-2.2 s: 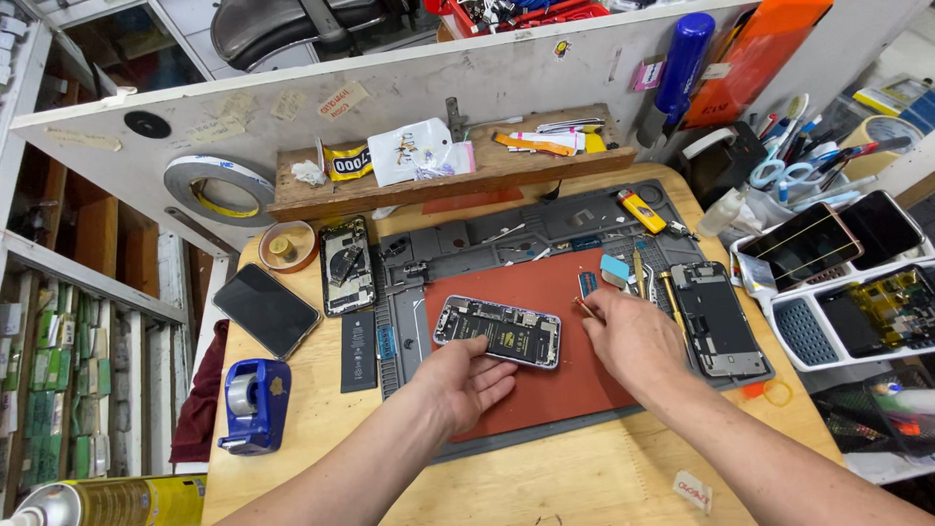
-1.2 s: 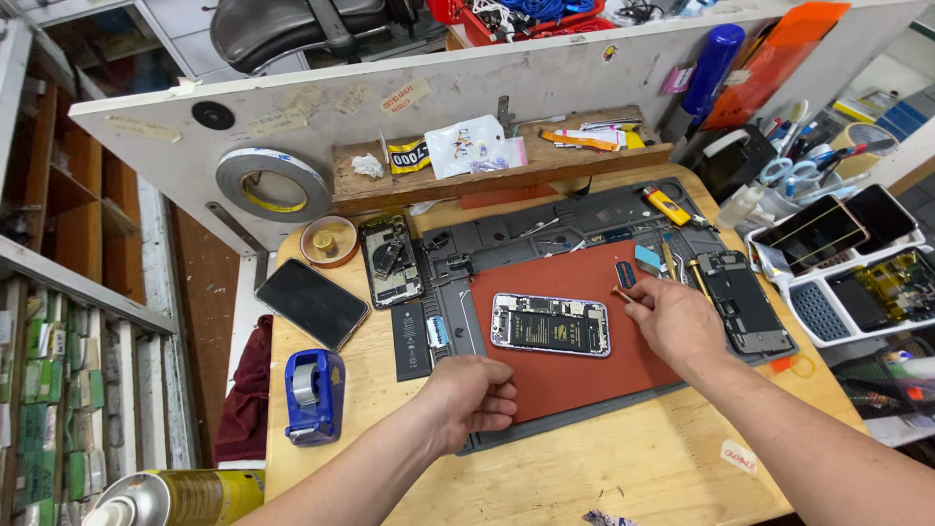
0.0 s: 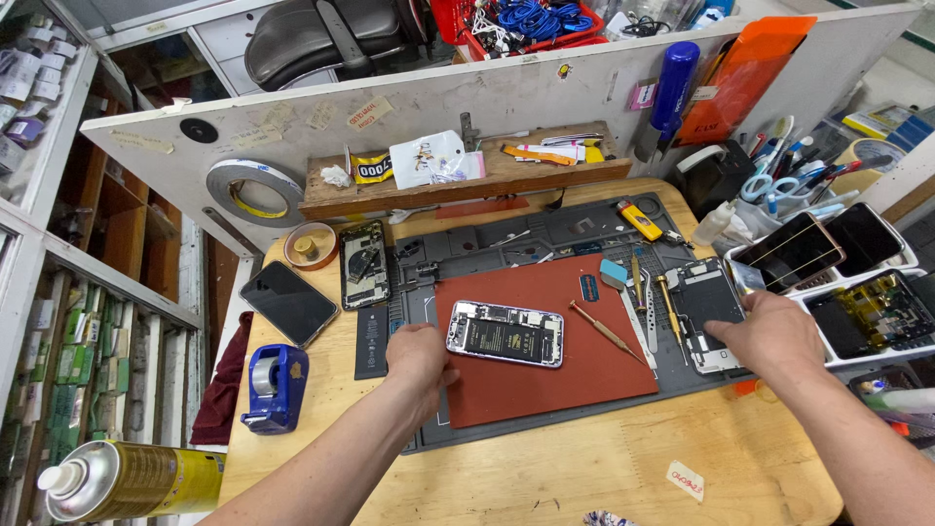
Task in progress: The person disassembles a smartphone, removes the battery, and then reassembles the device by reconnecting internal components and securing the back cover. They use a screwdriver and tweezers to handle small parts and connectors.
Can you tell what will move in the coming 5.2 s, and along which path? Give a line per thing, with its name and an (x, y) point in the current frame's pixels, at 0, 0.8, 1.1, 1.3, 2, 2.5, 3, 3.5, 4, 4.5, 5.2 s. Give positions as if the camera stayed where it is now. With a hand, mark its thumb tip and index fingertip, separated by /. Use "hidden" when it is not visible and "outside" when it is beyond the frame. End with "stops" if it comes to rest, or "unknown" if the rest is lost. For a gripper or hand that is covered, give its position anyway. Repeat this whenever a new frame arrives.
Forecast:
black phone screen assembly: (709, 314) (501, 286) (516, 290) (521, 291) (523, 294) (517, 293) (520, 302) (520, 306) (520, 304) (521, 301) (525, 297)
left hand: (430, 338)/(434, 330) (488, 289)/(491, 286) (492, 294)/(498, 292) (497, 294)/(502, 290) (493, 312)/(502, 296) (486, 303)/(493, 291) (487, 318)/(496, 288) (486, 320)/(495, 285) (488, 321)/(497, 285) (484, 315)/(498, 274) (491, 313)/(499, 298)
right hand: (707, 333)/(741, 319) (521, 279)/(524, 265) (538, 319)/(539, 310) (526, 344)/(524, 318) (508, 358)/(513, 320) (503, 359)/(509, 316) (505, 362)/(511, 330) (503, 359)/(508, 328) (503, 354)/(508, 327) stops

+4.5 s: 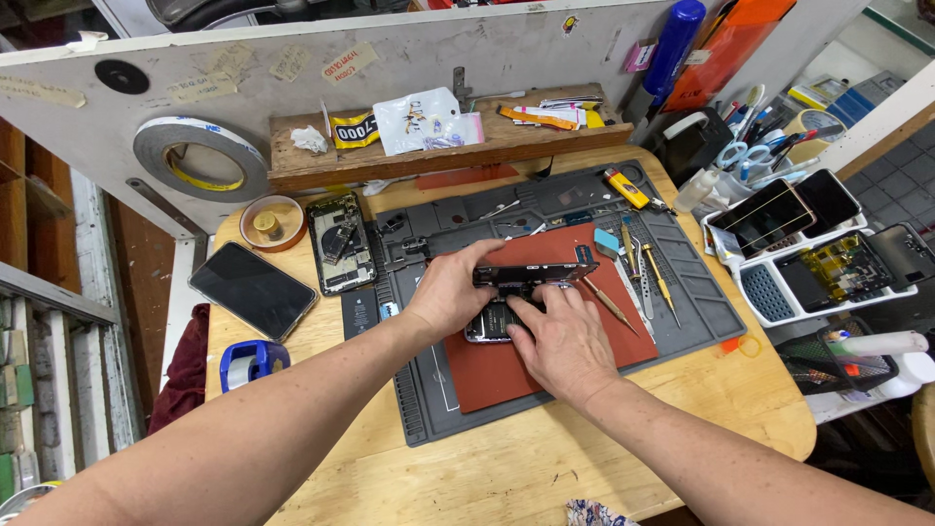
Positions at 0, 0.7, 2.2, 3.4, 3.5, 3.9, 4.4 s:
left hand: (488, 290)/(500, 246) (493, 287)/(499, 271) (502, 281)/(502, 274) stops
right hand: (510, 331)/(513, 300) (510, 327)/(511, 304) (546, 319)/(535, 298) (544, 323)/(531, 302) (545, 321)/(534, 304) (549, 319)/(539, 303) (545, 327)/(538, 304)

